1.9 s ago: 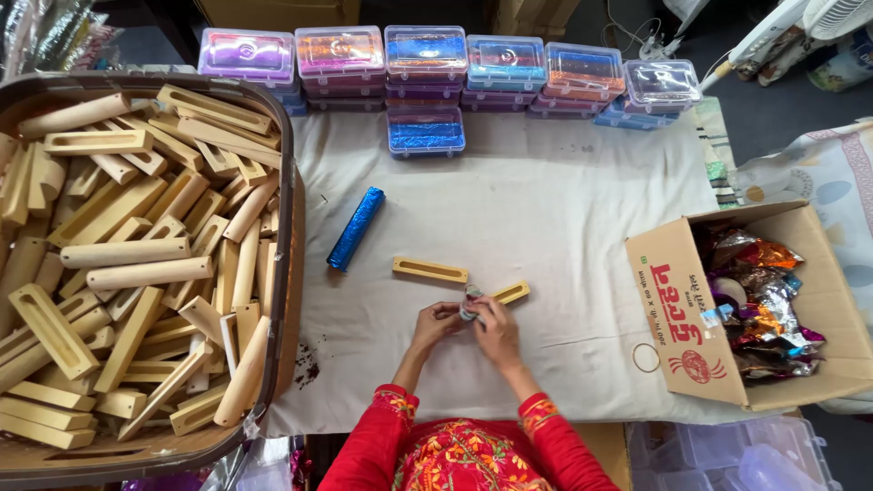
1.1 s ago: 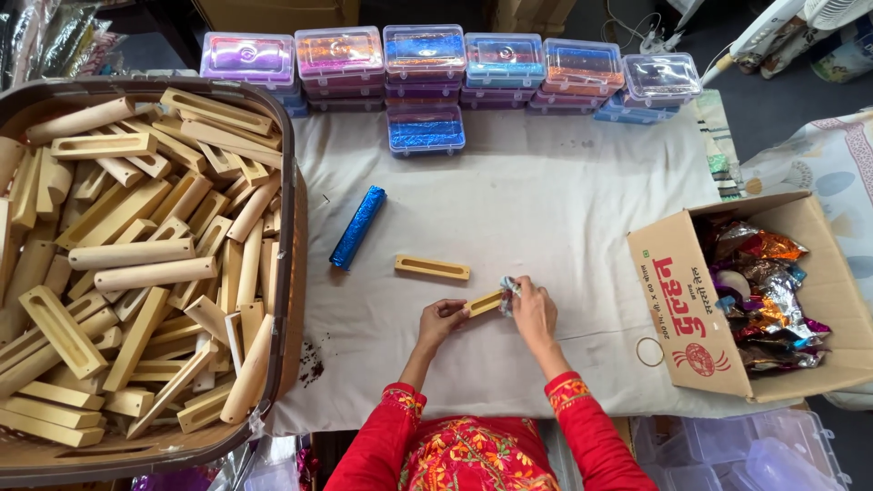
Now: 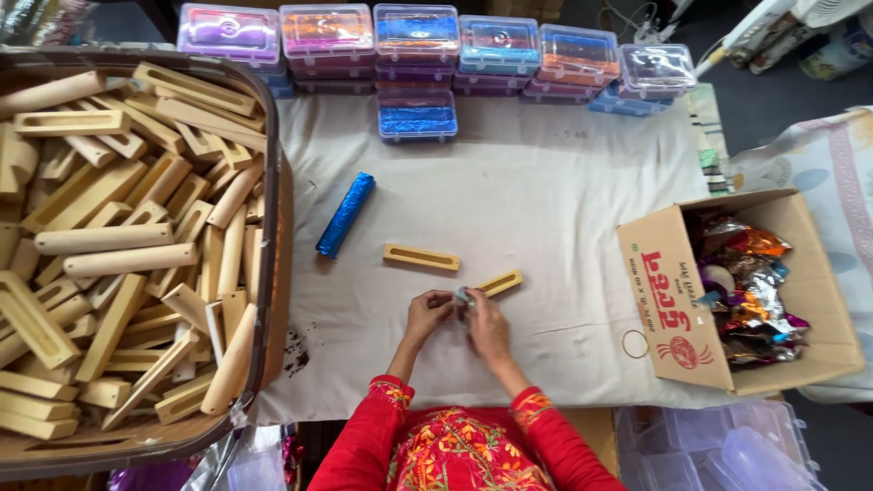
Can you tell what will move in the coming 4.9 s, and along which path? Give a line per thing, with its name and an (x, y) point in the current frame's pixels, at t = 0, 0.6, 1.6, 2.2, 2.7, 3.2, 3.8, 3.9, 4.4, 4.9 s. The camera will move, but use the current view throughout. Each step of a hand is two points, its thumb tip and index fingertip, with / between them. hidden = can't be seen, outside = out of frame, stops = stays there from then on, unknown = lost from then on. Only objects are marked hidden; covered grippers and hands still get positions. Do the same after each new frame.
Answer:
grooved wooden block: (488, 289) (489, 292) (417, 257) (483, 300) (486, 290) (485, 288) (480, 286) (481, 284) (480, 284) (475, 287)
crumpled patterned cloth: (464, 301) (492, 286) (539, 293) (544, 292) (469, 296) (483, 290) (502, 273) (479, 291) (502, 276) (500, 270)
left hand: (453, 301)/(454, 295) (457, 307)/(456, 298) (375, 248)/(370, 229) (455, 310)/(454, 294) (450, 294)/(456, 303) stops
right hand: (473, 307)/(471, 289) (490, 320)/(480, 283) (538, 283)/(537, 273) (540, 282)/(543, 268) (481, 325)/(458, 294) (491, 317)/(475, 281) (503, 296)/(492, 264) (485, 313)/(471, 283) (491, 291)/(503, 264) (507, 287)/(496, 262)

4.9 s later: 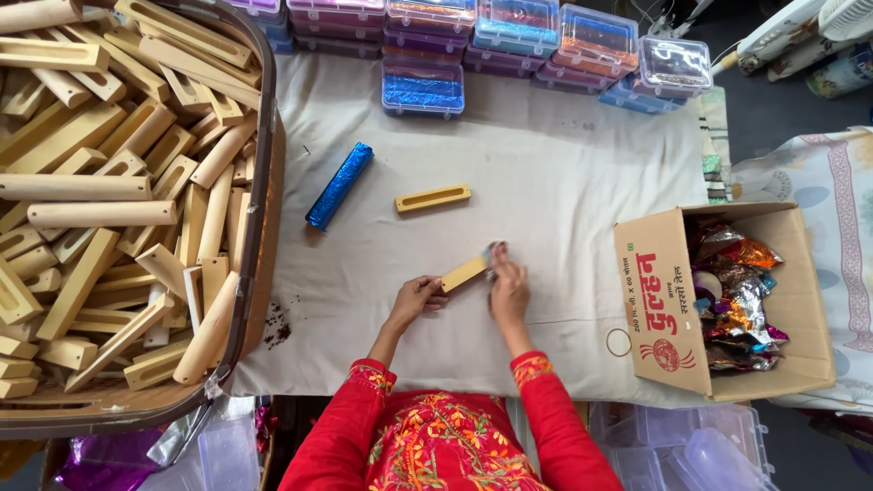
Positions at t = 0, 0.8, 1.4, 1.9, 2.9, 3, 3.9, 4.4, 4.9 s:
crumpled patterned cloth: (495, 256) (485, 258) (532, 263) (533, 287) (470, 275) (456, 281) (476, 278) (499, 267) (475, 277)
left hand: (437, 278)/(443, 281) (439, 278)/(446, 279) (435, 271)/(439, 271) (440, 289)/(435, 263) (439, 276)/(444, 273) stops
right hand: (501, 274)/(493, 247) (492, 281)/(483, 250) (534, 273)/(532, 256) (520, 303)/(537, 285) (466, 299)/(459, 270) (456, 301)/(451, 276) (475, 279)/(477, 268) (495, 265)/(503, 256) (466, 279)/(475, 264)

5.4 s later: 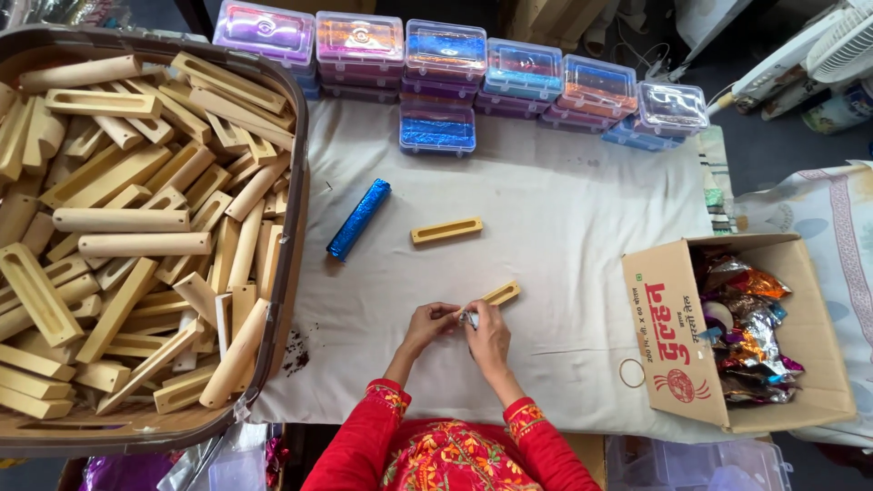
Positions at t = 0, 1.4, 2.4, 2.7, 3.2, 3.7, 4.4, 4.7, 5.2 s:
crumpled patterned cloth: (471, 318) (492, 304) (501, 305) (501, 283) (472, 303) (466, 306) (488, 294) (467, 308) (512, 279)
right hand: (468, 317)/(474, 305) (485, 332)/(481, 304) (497, 319)/(504, 296) (496, 300)/(491, 281) (484, 328)/(474, 300) (478, 332)/(466, 303) (493, 321)/(483, 297) (478, 329)/(467, 304) (520, 299)/(513, 270)

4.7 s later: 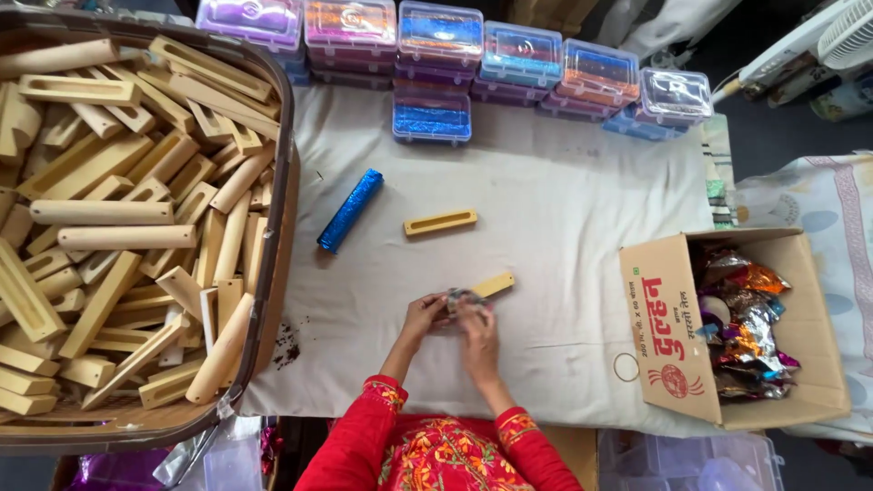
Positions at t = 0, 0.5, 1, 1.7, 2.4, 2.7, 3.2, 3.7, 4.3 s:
crumpled patterned cloth: (465, 303) (512, 273) (522, 304) (487, 294) (495, 298) (487, 293) (473, 282) (494, 280) (504, 295)
right hand: (475, 324)/(465, 298) (520, 294)/(513, 265) (513, 321)/(517, 296) (483, 317)/(473, 294) (491, 301)/(495, 287) (468, 308)/(464, 295) (467, 305)/(472, 283) (485, 304)/(477, 281) (498, 310)/(502, 287)

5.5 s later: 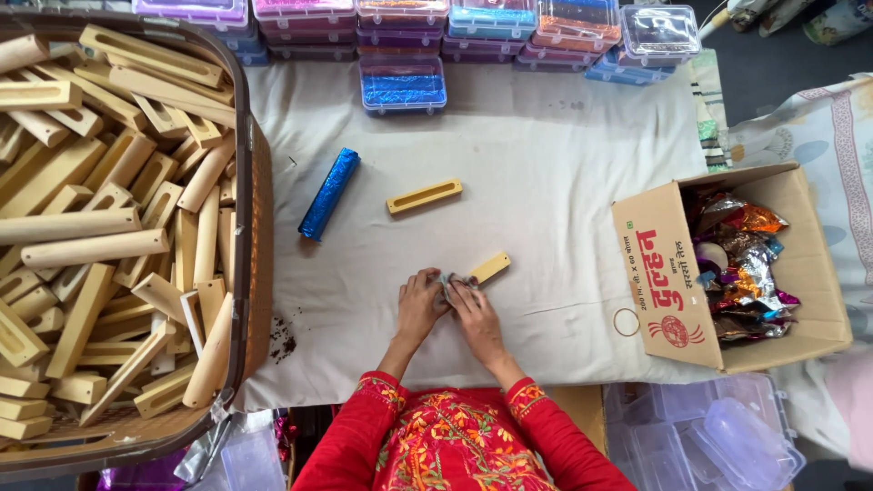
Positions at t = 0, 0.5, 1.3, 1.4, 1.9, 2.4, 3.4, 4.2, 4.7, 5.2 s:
grooved wooden block: (479, 274) (479, 274) (469, 272) (470, 269) (476, 265) (474, 271) (466, 266) stops
grooved wooden block: (424, 196) (424, 196) (424, 196) (424, 196) (424, 196) (424, 196) (424, 196) (430, 223) (452, 262) (453, 264)
crumpled patterned cloth: (457, 284) (457, 291) (497, 264) (498, 260) (510, 256) (500, 261) (583, 246) (578, 255) (593, 273) (593, 273)
left hand: (447, 306)/(443, 291) (447, 302)/(445, 285) (438, 291)/(432, 258) (440, 289)/(434, 260) (449, 284)/(446, 272) (442, 290)/(436, 263) (431, 277)/(428, 251) (404, 244)/(404, 234) (410, 266)/(405, 263) (390, 271)/(377, 258)
right hand: (463, 310)/(449, 285) (472, 312)/(454, 286) (499, 284)/(484, 261) (496, 287)/(481, 263) (514, 265)/(508, 241) (498, 281)/(489, 266) (578, 254)/(594, 238) (572, 271)/(577, 253) (437, 298)/(441, 260) (454, 277)/(450, 242)

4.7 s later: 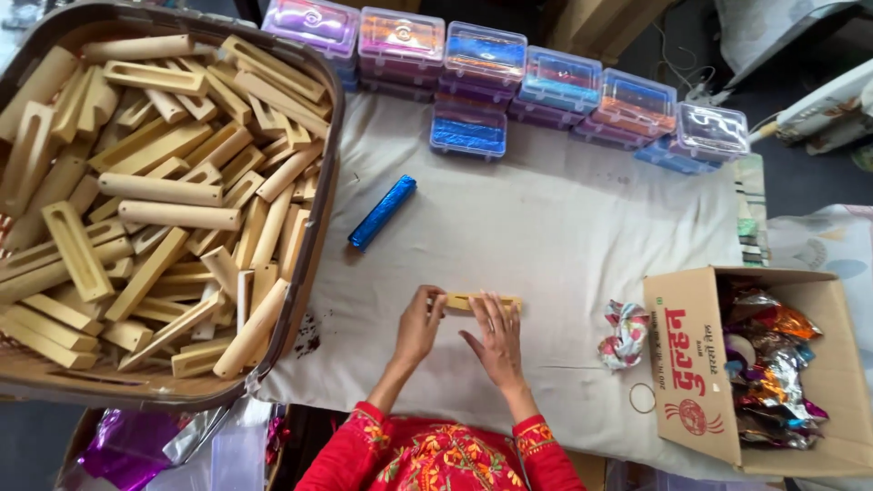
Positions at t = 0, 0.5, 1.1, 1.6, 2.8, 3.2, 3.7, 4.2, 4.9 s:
grooved wooden block: (483, 310) (483, 310) hidden hidden hidden (482, 297) (485, 301) (483, 290) (481, 289)
grooved wooden block: (483, 300) (480, 303) (491, 285) (491, 285) (491, 285) (486, 287) (487, 291) (484, 282) (483, 280)
left hand: (443, 296)/(438, 293) (421, 299)/(410, 285) (447, 292)/(420, 269) (453, 295)/(418, 268) (457, 276)/(451, 261) (457, 289)/(467, 274) (448, 296)/(470, 270) (445, 290)/(465, 265) (442, 292)/(452, 262)
right hand: (461, 332)/(472, 296) (479, 315)/(481, 282) (468, 284)/(472, 266) (458, 295)/(460, 288) (477, 287)/(483, 281) (498, 305)/(496, 280) (501, 303)/(496, 283) (499, 296)/(493, 276) (512, 299)/(510, 271)

